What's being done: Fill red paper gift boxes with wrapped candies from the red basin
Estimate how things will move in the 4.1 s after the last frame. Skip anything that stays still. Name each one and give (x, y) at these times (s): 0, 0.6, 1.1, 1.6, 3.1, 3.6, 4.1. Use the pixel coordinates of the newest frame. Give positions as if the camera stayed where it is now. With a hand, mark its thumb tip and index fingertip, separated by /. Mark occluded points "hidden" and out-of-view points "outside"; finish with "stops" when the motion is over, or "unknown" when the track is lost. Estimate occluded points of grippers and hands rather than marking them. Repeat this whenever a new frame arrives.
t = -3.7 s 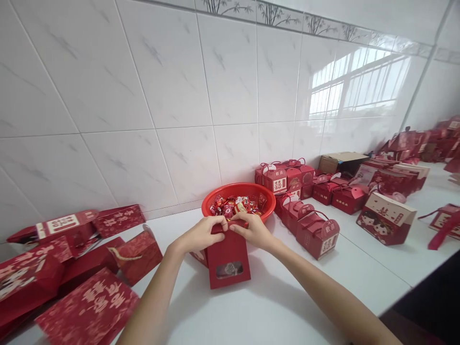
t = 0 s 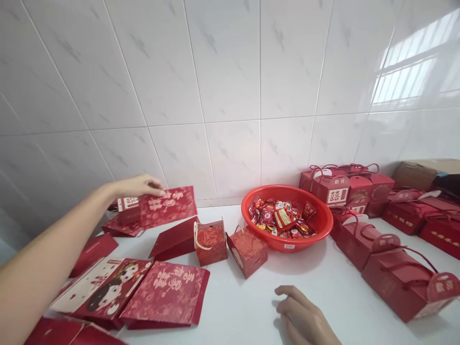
red floral gift box with gold characters: (178, 243) (257, 268) (283, 298) (292, 329) stops
right hand: (286, 311)/(280, 318) (306, 236)/(288, 219) (288, 256)/(294, 270) (285, 282)/(290, 284) (312, 203)/(312, 205) (301, 207)/(302, 205) (306, 203)/(310, 204)

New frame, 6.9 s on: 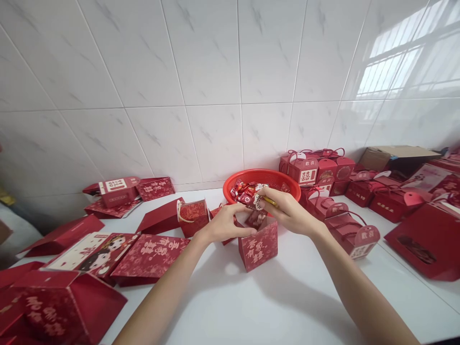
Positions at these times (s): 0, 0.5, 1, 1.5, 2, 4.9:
red floral gift box with gold characters: (258, 243) (258, 243) (259, 243) (255, 241) (251, 240) (406, 237)
left hand: (255, 231)/(255, 216) (253, 231)/(256, 216) (252, 217)/(254, 205) (251, 218)/(265, 203) (246, 216)/(251, 217) unknown
right hand: (260, 201)/(259, 206) (254, 199)/(241, 201) (264, 211)/(256, 210) (265, 210)/(261, 217) (259, 221)/(260, 223) (280, 210)/(276, 210)

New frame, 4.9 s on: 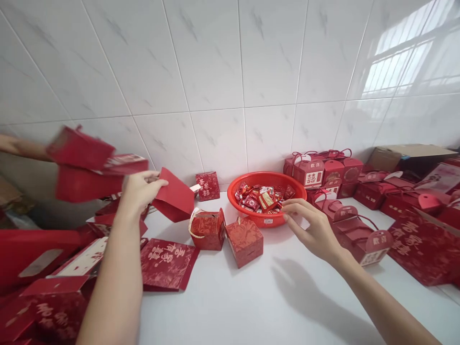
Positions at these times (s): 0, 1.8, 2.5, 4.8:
red gift box with window: hidden (318, 244) (297, 249) (250, 256)
small red box with cloud label: (244, 241) (264, 246) (225, 187) (220, 193)
small red box with rope handle: (208, 230) (217, 257) (219, 253) (219, 253)
red and pale yellow snack packets: (266, 200) (266, 200) (266, 200) (284, 182)
right hand: (286, 214)/(281, 214) (337, 206)/(337, 212) (305, 210)/(305, 217) (284, 179)/(286, 176)

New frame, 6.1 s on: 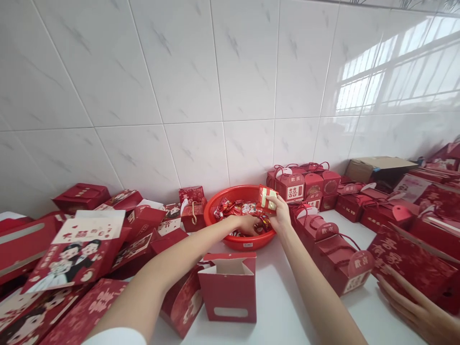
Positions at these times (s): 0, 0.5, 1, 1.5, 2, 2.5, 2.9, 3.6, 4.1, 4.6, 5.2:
red and pale yellow snack packets: (268, 199) (268, 199) (268, 199) (267, 199) (267, 200) (267, 200) (265, 200) (266, 200) (265, 201) (263, 199) (255, 213)
handful of red wrapped candies: hidden hidden hidden hidden hidden hidden hidden (244, 210) (243, 208) (238, 212) (215, 283)
right hand: (266, 197)/(271, 196) (265, 197)/(270, 196) (265, 197)/(270, 195) (265, 198)/(270, 196) (264, 198)/(270, 197) (264, 199)/(270, 196) (264, 198)/(269, 196) (263, 198)/(268, 196) (262, 199)/(266, 196) (259, 197)/(263, 194) (252, 218)/(247, 204)

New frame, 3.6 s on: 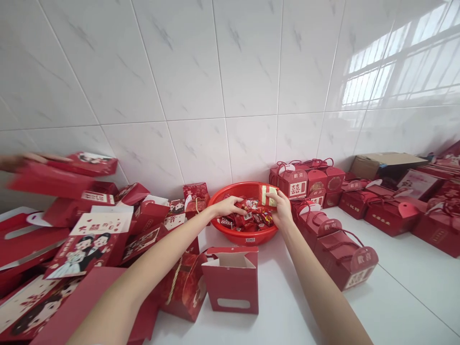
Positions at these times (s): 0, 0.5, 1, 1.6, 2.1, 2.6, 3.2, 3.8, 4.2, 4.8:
red and pale yellow snack packets: (268, 196) (267, 197) (265, 195) (255, 210) (254, 213) (254, 213) (255, 207) (259, 203) (245, 218) (226, 224)
handful of red wrapped candies: (246, 206) (245, 203) (240, 208) (217, 274) (225, 246) hidden hidden hidden hidden hidden
left hand: (250, 216)/(250, 211) (247, 209)/(247, 204) (242, 207)/(245, 194) (207, 273)/(223, 281) (208, 249)/(229, 258) (222, 247)/(234, 252) (249, 240)/(253, 240) (228, 259)/(230, 264) (232, 258)/(235, 232) (221, 243)/(234, 237)
right hand: (265, 194)/(270, 192) (264, 195)/(268, 192) (261, 193)/(265, 190) (254, 212)/(248, 198) (252, 215)/(248, 202) (250, 215)/(249, 203) (252, 212)/(251, 197) (255, 204)/(254, 193) (240, 222)/(237, 206) (234, 232)/(227, 237)

